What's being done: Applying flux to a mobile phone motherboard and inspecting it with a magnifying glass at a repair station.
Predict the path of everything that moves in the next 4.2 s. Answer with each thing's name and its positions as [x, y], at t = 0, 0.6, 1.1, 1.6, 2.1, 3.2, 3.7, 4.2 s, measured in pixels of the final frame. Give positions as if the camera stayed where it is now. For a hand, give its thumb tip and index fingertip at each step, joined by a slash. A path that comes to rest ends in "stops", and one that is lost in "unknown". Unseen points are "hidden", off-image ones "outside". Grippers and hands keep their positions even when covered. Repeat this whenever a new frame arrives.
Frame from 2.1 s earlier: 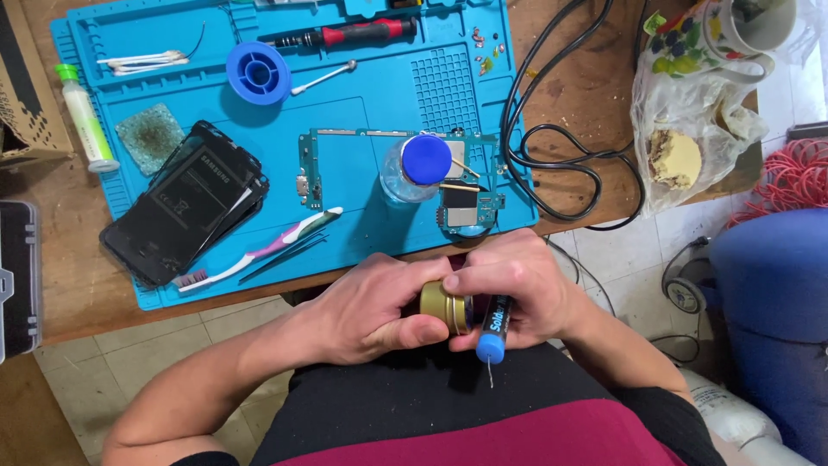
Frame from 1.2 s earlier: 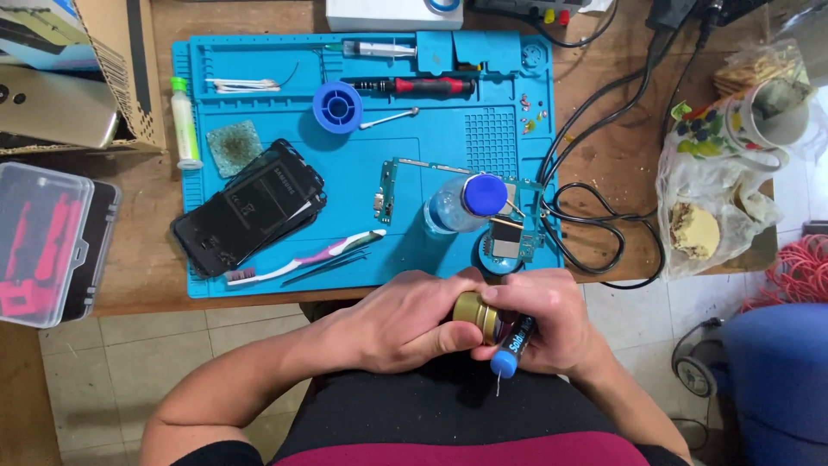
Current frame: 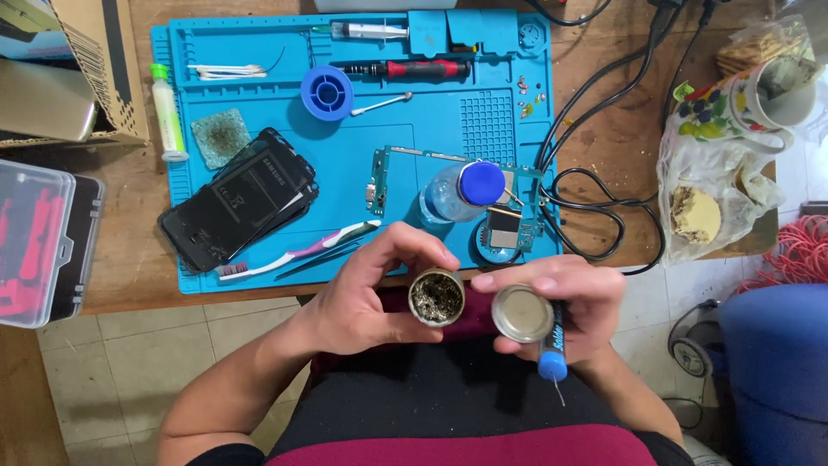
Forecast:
small round gold tin: [436, 298] [422, 309] [420, 298] [424, 302] [426, 301] [374, 188] stops
solder wire tube with blue cap: [552, 343] [474, 292] [473, 276] [478, 276] [473, 283] [488, 307] [491, 313] [485, 321]
left hand: [437, 344]/[448, 257] [428, 341]/[433, 264] [426, 335]/[430, 253] [429, 338]/[426, 263] [427, 331]/[426, 274] [277, 133]/[237, 35] [211, 45]/outside [286, 172]/[258, 206]
right hand: [494, 350]/[532, 289] [427, 334]/[421, 275] [425, 320]/[426, 266] [426, 327]/[427, 267] [429, 330]/[433, 268] [455, 335]/[448, 304] [473, 336]/[448, 309] [494, 321]/[458, 315]

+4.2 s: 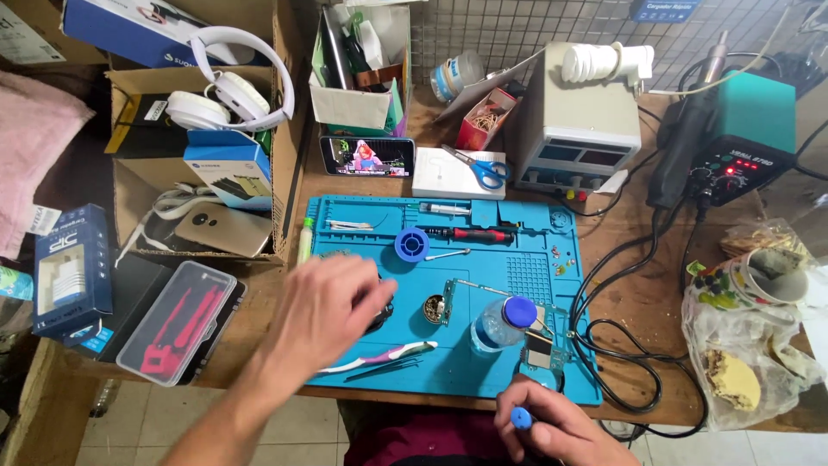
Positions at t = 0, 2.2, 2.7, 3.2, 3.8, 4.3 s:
solder wire tube with blue cap: [525, 426] [612, 360] [610, 358] [618, 357] [673, 368] [681, 357]
right hand: [532, 421]/[502, 423] [611, 377]/[634, 361] [609, 374]/[631, 358] [617, 371]/[641, 357] [681, 393]/[687, 374] [710, 435]/[696, 362]

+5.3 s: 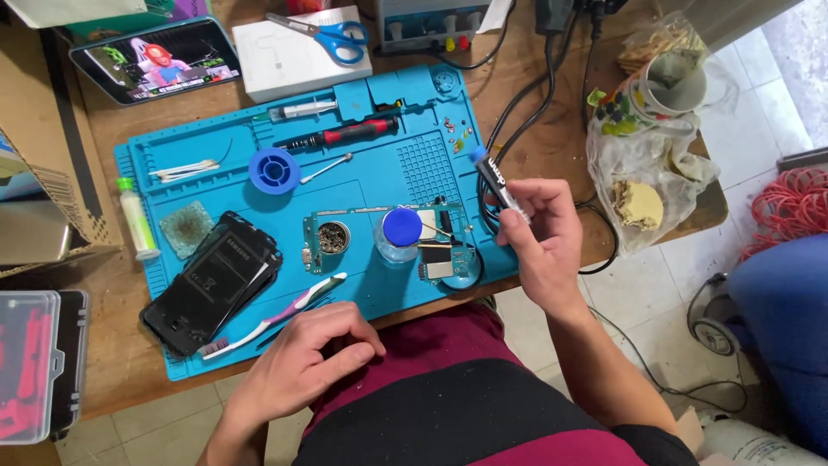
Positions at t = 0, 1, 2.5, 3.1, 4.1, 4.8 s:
solder wire tube with blue cap: [498, 188] [529, 199] [577, 260] [627, 227] [548, 237] [530, 260]
left hand: [374, 343]/[380, 354] [436, 322]/[417, 328] [421, 320]/[405, 331] [420, 310]/[420, 317] [424, 321]/[421, 330] [431, 338]/[411, 346]
right hand: [506, 214]/[515, 192] [520, 208]/[550, 196] [629, 265]/[587, 238] [635, 241]/[650, 234] [526, 251]/[551, 224] [512, 269]/[509, 251]

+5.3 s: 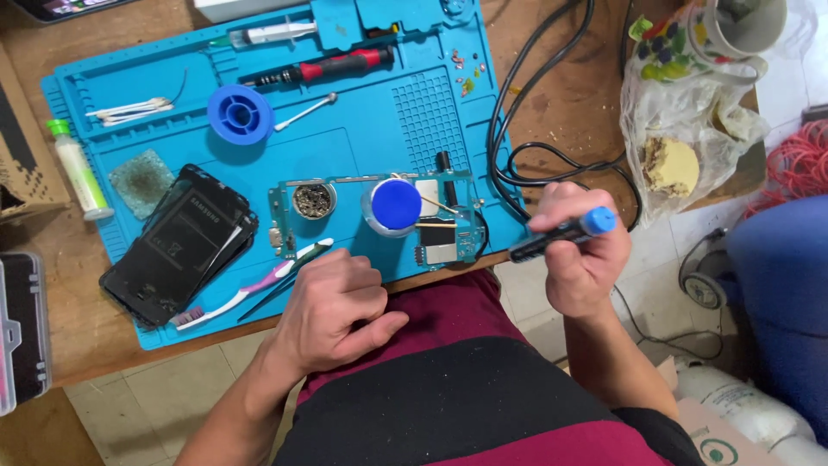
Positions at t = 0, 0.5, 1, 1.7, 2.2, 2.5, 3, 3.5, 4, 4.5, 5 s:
solder wire tube with blue cap: [563, 236] [575, 279] [584, 293] [582, 286] [590, 274] [596, 273] [591, 264] [589, 266] [575, 267] [569, 261] [558, 250]
smartphone playing a video: [58, 6] [58, 6] [58, 6] [58, 6] [58, 6] outside outside outside outside stops
left hand: [406, 315]/[359, 325] [408, 309]/[359, 317] [400, 321]/[355, 328] [326, 339]/[278, 349] [30, 98]/outside outside outside outside outside outside outside
right hand: [554, 250]/[531, 225] [633, 301]/[555, 282] [629, 317]/[562, 286] [615, 294]/[559, 273] [627, 275]/[567, 261] [631, 270]/[571, 258] [623, 257]/[565, 250] [624, 260]/[565, 252] [605, 263]/[552, 256] [596, 253]/[546, 248] [577, 242]/[538, 238]

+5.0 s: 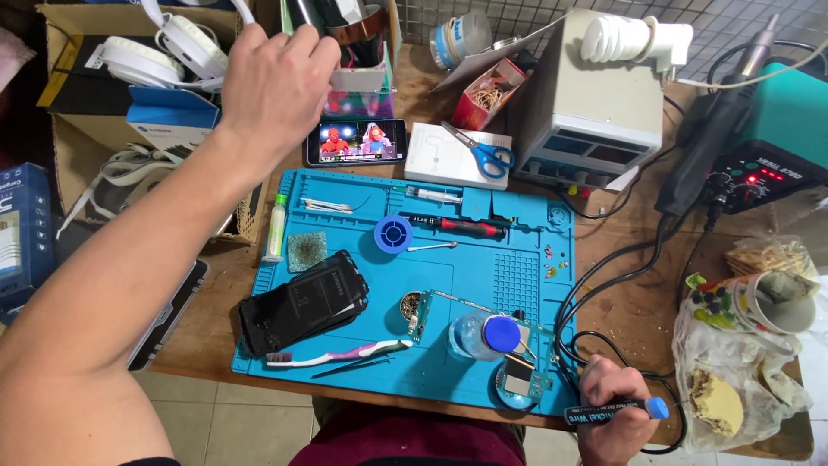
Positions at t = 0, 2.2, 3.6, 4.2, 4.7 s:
solder wire tube with blue cap: [615, 413] hidden [571, 254] [499, 274] [499, 274]
small open white and green cardboard box: [344, 58] outside [326, 90] outside outside
left hand: [317, 58]/[318, 66] [312, 116]/[310, 138] [319, 97]/[324, 95] [327, 120]/[333, 119] [324, 104]/[326, 103]
right hand: [635, 408]/[596, 400] [619, 368]/[618, 383] [538, 271]/[564, 263] [457, 216]/[468, 197] [370, 136]/[381, 103]

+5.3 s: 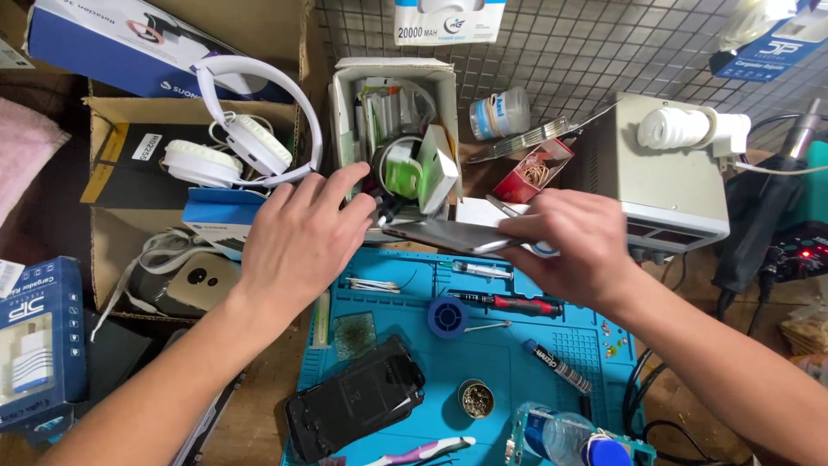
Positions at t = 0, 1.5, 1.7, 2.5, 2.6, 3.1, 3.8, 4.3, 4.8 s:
small open white and green cardboard box: [395, 149] hidden [396, 158] [390, 140] [393, 141] [390, 148] [378, 146] [378, 139] [383, 141]
black smartphone with dark screen: [453, 234] [651, 326] [621, 309] [523, 303] [521, 309] [514, 310] stops
small green plastic piece: [402, 177] [402, 177] [402, 177] [402, 177] [402, 177] [402, 177] [405, 147] [408, 126] [401, 157]
right hand: [496, 247]/[497, 232] [698, 326]/[690, 308] [599, 260]/[593, 240] [468, 289]/[482, 264] [466, 284]/[486, 264] [451, 241]/[461, 217] [405, 163]/[412, 117] [408, 142]/[407, 97] [398, 185]/[428, 153]

